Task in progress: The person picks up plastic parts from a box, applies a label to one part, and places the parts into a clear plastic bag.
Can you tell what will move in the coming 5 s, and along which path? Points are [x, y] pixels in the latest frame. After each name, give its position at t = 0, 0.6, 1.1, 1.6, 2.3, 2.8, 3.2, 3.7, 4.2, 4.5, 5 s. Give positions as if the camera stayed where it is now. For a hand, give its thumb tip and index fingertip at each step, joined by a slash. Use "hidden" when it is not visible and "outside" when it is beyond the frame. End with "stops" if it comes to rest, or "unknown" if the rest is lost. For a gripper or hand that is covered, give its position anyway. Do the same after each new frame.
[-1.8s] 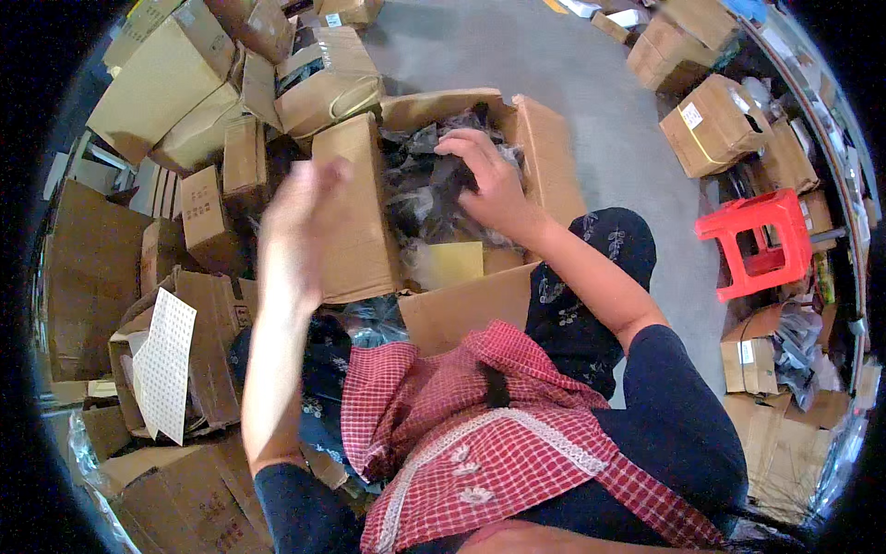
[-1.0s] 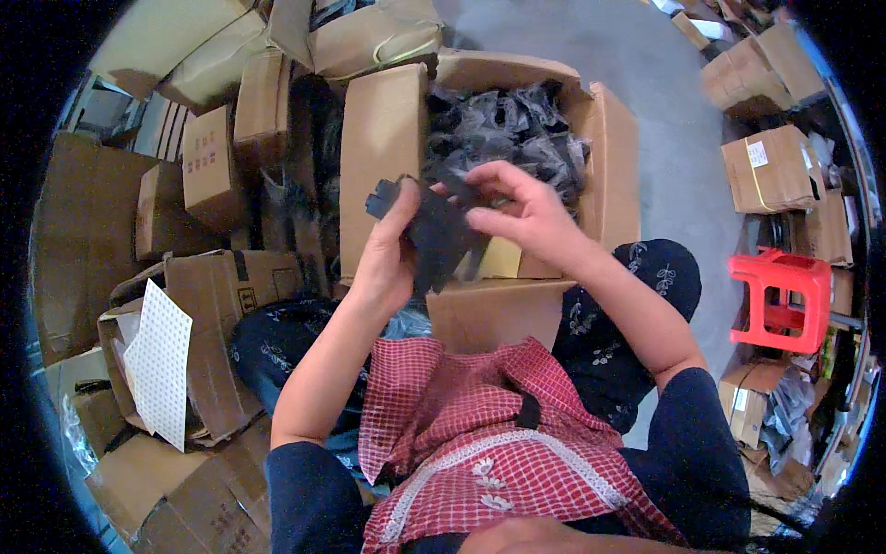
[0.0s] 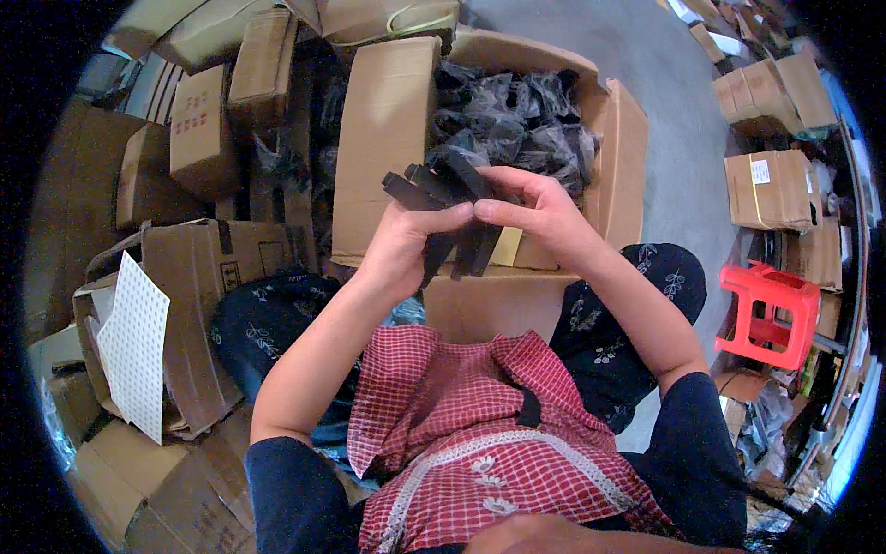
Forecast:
bunch of black plastic parts: [446, 208] [422, 191] [397, 179] [392, 173] [387, 177] [447, 218] [468, 209] [463, 202] [443, 205] [455, 202] [443, 194]
left hand: [468, 206]/[467, 180] [424, 163]/[448, 145] [394, 148]/[415, 138] [378, 145]/[398, 134] [379, 147]/[397, 143] [448, 178]/[468, 191] [430, 160]/[465, 186] [431, 150]/[467, 182] [462, 180]/[478, 190] [463, 221]/[472, 189] [447, 216]/[455, 184]
right hand: [482, 205]/[468, 176] [561, 130]/[507, 119] [527, 162]/[518, 138] [535, 166]/[514, 135] [528, 172]/[500, 140] [469, 206]/[462, 188] [500, 190]/[476, 174] [498, 181]/[476, 166] [476, 208]/[466, 164] [467, 227]/[458, 172] [456, 228]/[451, 167]

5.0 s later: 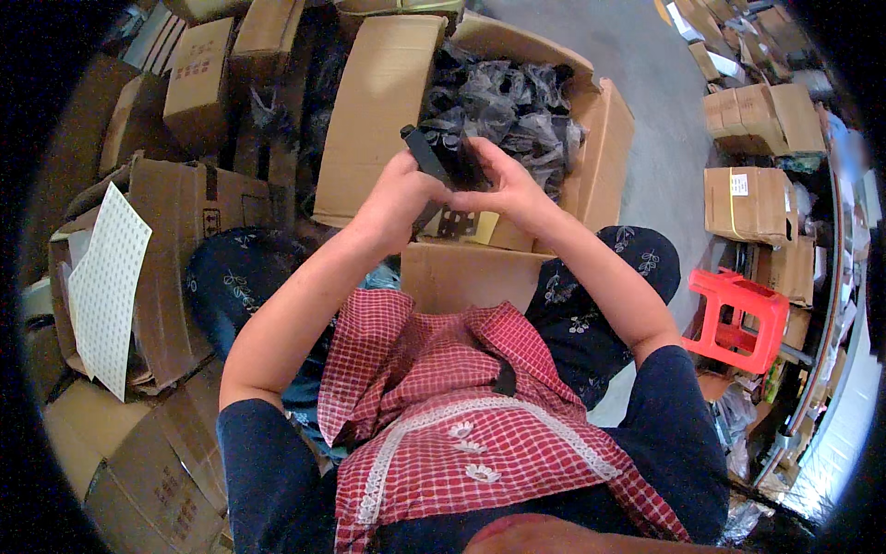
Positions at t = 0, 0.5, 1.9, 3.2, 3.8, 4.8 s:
bunch of black plastic parts: [446, 169] [455, 167] [339, 122] [413, 148] [412, 145] [436, 168]
yellow-backed sticker sheet: [483, 227] [483, 227] [483, 227] [535, 129] [517, 175] [506, 194]
left hand: [449, 189]/[458, 160] [447, 182]/[456, 143] [331, 81]/[346, 75] [448, 158]/[445, 132] [449, 157]/[451, 128] [466, 193]/[469, 156]
right hand: [455, 202]/[455, 146] [465, 185]/[462, 149] [485, 158]/[487, 153] [567, 131]/[556, 124] [544, 127]/[520, 122] [512, 139]/[509, 125]

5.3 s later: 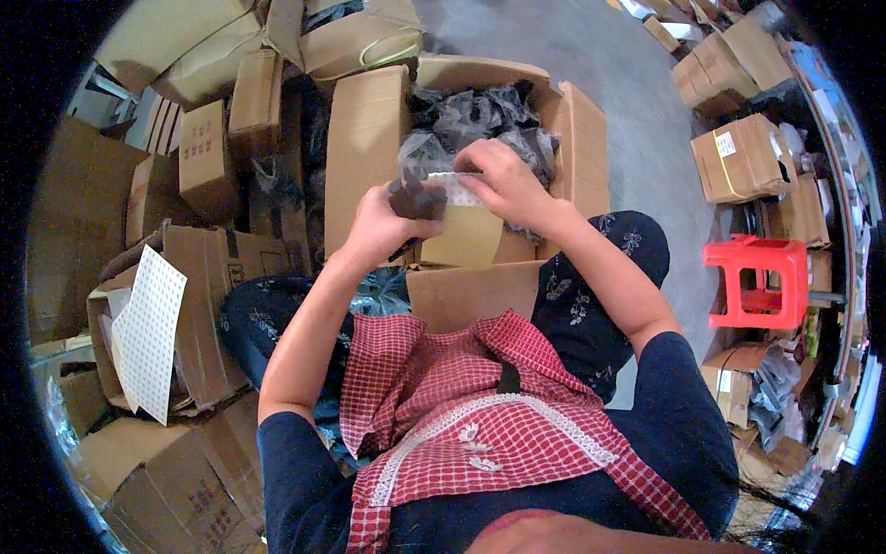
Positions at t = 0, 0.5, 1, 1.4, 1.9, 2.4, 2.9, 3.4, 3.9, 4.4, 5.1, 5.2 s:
bunch of black plastic parts: [415, 205] [416, 212] [409, 203] [414, 205] [411, 213] [416, 214] [428, 218] [431, 225] [427, 216] [415, 213] [423, 212] [423, 212]
yellow-backed sticker sheet: [462, 222] [484, 243] [480, 177] [476, 172] [485, 173] [486, 177] [482, 213] [480, 226] [483, 232] [470, 182] [479, 196] [481, 191]
left hand: [439, 228]/[437, 196] [436, 208]/[439, 190] [428, 182]/[435, 181] [430, 178]/[440, 182] [428, 179]/[443, 186] [430, 185]/[438, 192] [445, 193]/[449, 193] [455, 208]/[450, 196] [439, 183]/[445, 189] [429, 177]/[441, 186] [433, 184]/[445, 191] [435, 184]/[445, 194]
right hand: [468, 178]/[466, 164] [467, 182]/[465, 175] [451, 209]/[454, 201] [451, 204]/[450, 188] [442, 221]/[430, 204] [442, 217]/[431, 201] [462, 191]/[467, 177] [484, 173]/[472, 162] [485, 176]/[475, 169] [444, 236]/[440, 228] [448, 209]/[448, 203] [447, 215]/[447, 208]

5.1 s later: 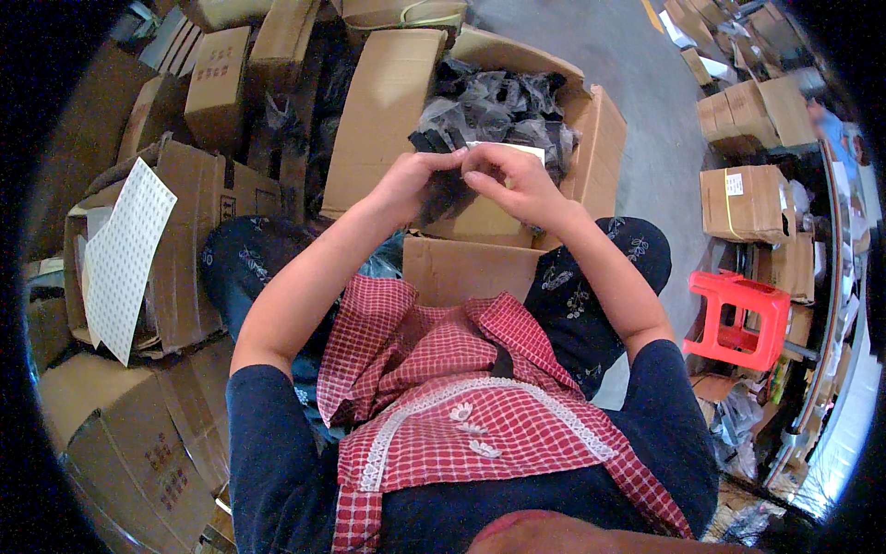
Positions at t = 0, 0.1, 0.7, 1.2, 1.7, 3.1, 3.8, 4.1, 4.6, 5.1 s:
bunch of black plastic parts: [442, 177] [442, 177] [442, 174] [442, 167] [446, 171] [450, 207] [451, 180] [449, 172] [424, 151] [412, 138]
yellow-backed sticker sheet: [504, 173] [506, 169] [498, 153] [492, 147] [493, 149] [519, 178] [508, 165] [491, 170] [482, 132] [482, 126]
left hand: [460, 150]/[469, 161] [461, 151]/[468, 163] [458, 143]/[467, 152] [453, 137]/[458, 141] [457, 142]/[457, 145] [472, 154]/[475, 174] [461, 141]/[461, 152] [449, 137]/[452, 147] [418, 116]/[422, 124] [403, 101]/[419, 113]
right hand: [472, 179]/[473, 172] [469, 184]/[470, 177] [475, 188]/[465, 171] [476, 198]/[461, 164] [477, 204]/[468, 167] [467, 198]/[463, 183] [484, 205]/[463, 183] [498, 184]/[485, 159] [518, 157]/[520, 158] [497, 220]/[498, 216]

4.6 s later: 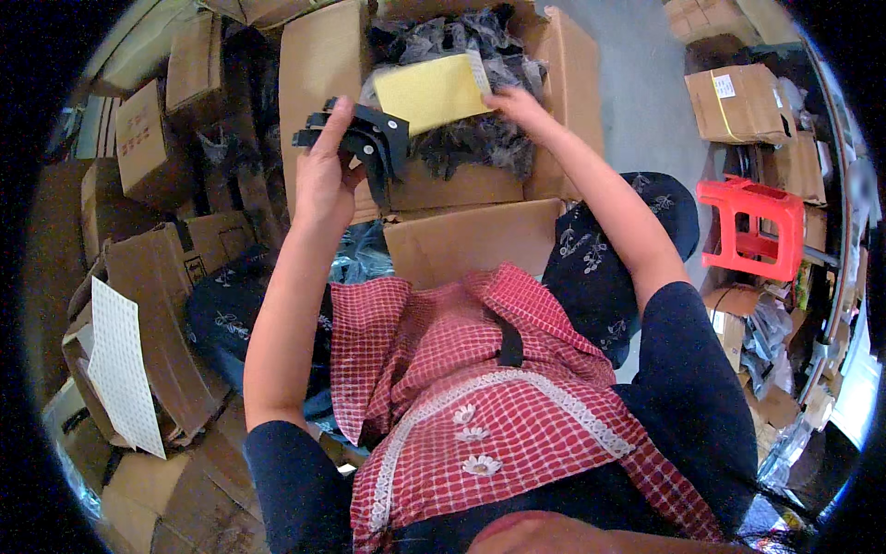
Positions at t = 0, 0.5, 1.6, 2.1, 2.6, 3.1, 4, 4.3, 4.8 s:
bunch of black plastic parts: [364, 143] [343, 137] [462, 198] [416, 177] [438, 168] [523, 79] [526, 55] [524, 52] [506, 65]
clear plastic bag: hidden [379, 96] [379, 96] [379, 96] [379, 96] [379, 96] [370, 116] [354, 173] [339, 194]
left hand: [342, 110]/[353, 114] [318, 102]/[343, 105] [443, 148]/[470, 152] [432, 165]/[425, 146] [449, 211]/[429, 134] [385, 140]/[382, 131] [319, 132]/[323, 123] [360, 217]/[361, 204] [314, 176]/[300, 169]
right hand: [479, 106]/[483, 106] [479, 173]/[479, 169] [426, 126]/[467, 135] [442, 176]/[430, 126] [441, 187]/[440, 126] [524, 92]/[503, 57] [529, 60]/[526, 48] [529, 64]/[526, 50] [516, 74]/[512, 66]

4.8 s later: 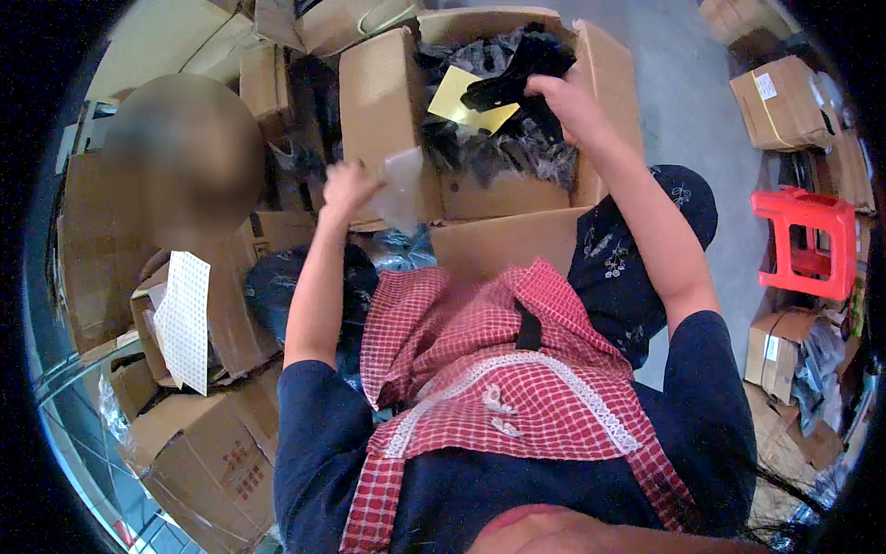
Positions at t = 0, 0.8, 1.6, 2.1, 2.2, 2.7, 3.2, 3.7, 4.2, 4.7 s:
bunch of black plastic parts: [521, 73] [553, 75] [487, 217] [483, 219] [483, 217] [480, 155] [475, 136] [478, 130] [479, 139] [468, 132]
clear plastic bag: [397, 188] [377, 107] [431, 178] [435, 179] [456, 163] [446, 140] [456, 109] [453, 106] [451, 115] [461, 96]
left hand: [375, 172]/[364, 165] [371, 155]/[368, 152] [424, 195]/[424, 188] [445, 201]/[430, 195] [443, 199]/[438, 186] [440, 201]/[449, 158] [434, 177]/[417, 135] [450, 174]/[452, 135] [450, 178]/[465, 136] [409, 145]/[406, 142]
right hand: [529, 81]/[527, 74] [550, 82]/[548, 66] [492, 227]/[491, 226] [495, 223]/[497, 223] [496, 220]/[497, 221] [497, 164]/[502, 162] [491, 150]/[493, 148] [490, 142]/[488, 140] [485, 151]/[480, 148] [487, 142]/[478, 143]

